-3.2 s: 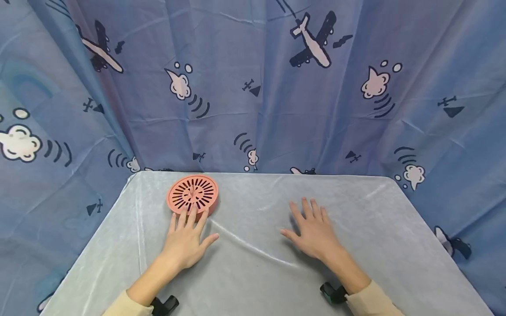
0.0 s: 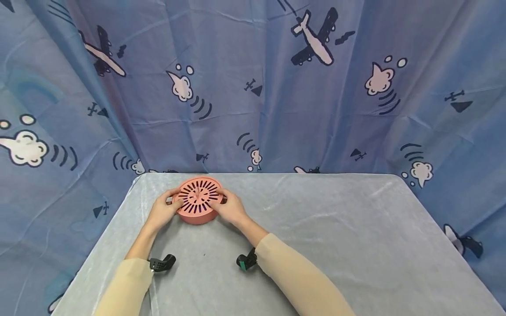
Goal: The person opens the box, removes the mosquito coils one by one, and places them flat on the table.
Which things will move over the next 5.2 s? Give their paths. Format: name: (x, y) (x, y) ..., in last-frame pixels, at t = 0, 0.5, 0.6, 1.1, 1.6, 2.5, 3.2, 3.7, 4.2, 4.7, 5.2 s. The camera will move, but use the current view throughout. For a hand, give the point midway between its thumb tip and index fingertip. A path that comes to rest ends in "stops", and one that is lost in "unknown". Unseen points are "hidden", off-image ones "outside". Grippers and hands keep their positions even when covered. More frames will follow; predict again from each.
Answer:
round pink box base: (200, 204) (204, 205) (207, 206) (217, 204) (232, 204) (261, 209) (272, 221) stops
pink slotted lid: (199, 196) (204, 198) (206, 198) (216, 198) (232, 197) (261, 203) (272, 214) stops
left hand: (191, 193) (195, 195) (197, 195) (209, 194) (223, 195) (252, 202) (264, 214) stops
right hand: (222, 194) (228, 196) (230, 196) (242, 196) (257, 195) (288, 200) (298, 212) (302, 214) (304, 205) (288, 202) (277, 206)

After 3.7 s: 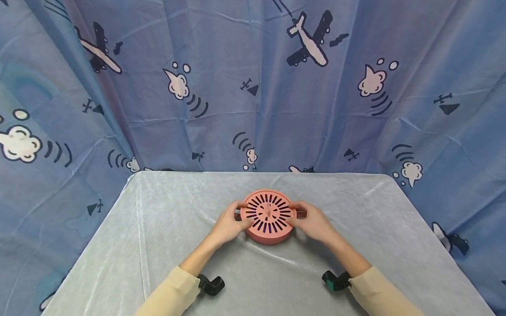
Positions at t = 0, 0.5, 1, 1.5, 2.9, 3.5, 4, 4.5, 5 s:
pink slotted lid: (268, 213) (268, 213) (268, 213) (267, 213) (276, 211) (301, 203) (312, 190) (311, 191) (306, 197)
right hand: (296, 212) (298, 203) (283, 200) (272, 204) (282, 203) (306, 194) (318, 182) (317, 182) (313, 187)

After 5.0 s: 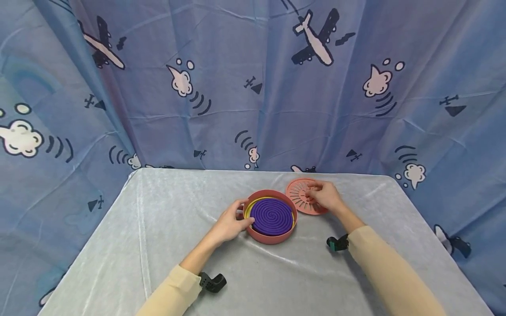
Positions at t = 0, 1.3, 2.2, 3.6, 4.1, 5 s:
purple mosquito coil: (271, 217) (271, 217) (271, 217) (271, 216) (272, 216) (290, 208)
right hand: (315, 187) (305, 185) (278, 197) (276, 200) (280, 202) (301, 193)

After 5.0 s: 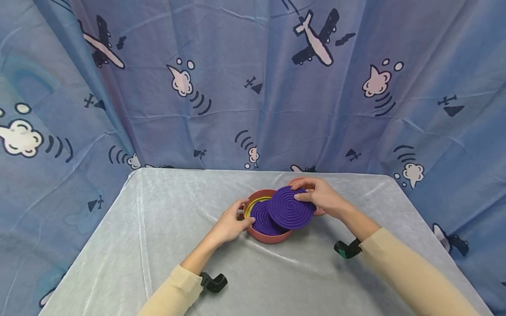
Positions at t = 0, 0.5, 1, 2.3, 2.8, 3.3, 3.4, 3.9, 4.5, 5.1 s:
purple mosquito coil: (291, 207) (313, 206) (338, 202) (356, 211) stops
right hand: (301, 193) (324, 192) (349, 189) (371, 201) (380, 203) (376, 200) (371, 198) (337, 201) (311, 204) (291, 200)

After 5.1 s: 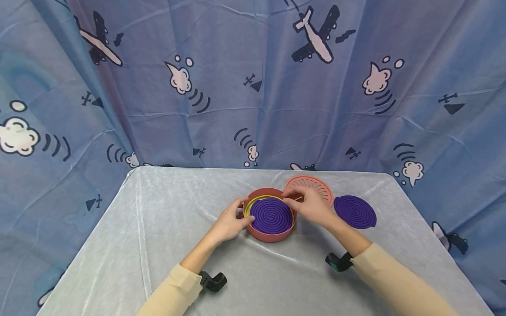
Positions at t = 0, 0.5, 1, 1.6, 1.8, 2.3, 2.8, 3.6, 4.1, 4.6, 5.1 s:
purple mosquito coil: (271, 216) (271, 216) (271, 216) (272, 216) (271, 216) (272, 215) (272, 214) (281, 203) (297, 204) (319, 213) (342, 217)
right hand: (291, 198) (277, 196) (272, 199) (274, 200) (273, 198) (276, 196) (275, 197) (289, 184) (304, 185) (326, 192) (350, 197)

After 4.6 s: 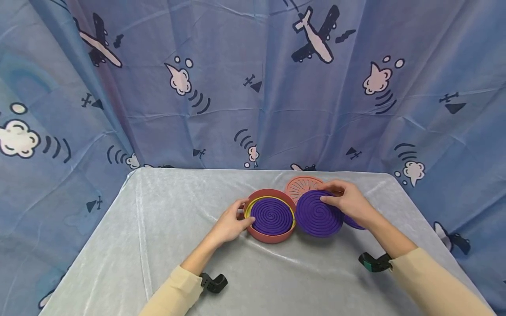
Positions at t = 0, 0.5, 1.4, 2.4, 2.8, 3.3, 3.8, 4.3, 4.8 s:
purple mosquito coil: (319, 213) (343, 218) (386, 231) (401, 240) stops
right hand: (327, 193) (351, 198) (397, 213) (416, 221) (404, 215) (368, 203) (338, 196) (311, 192) (291, 193)

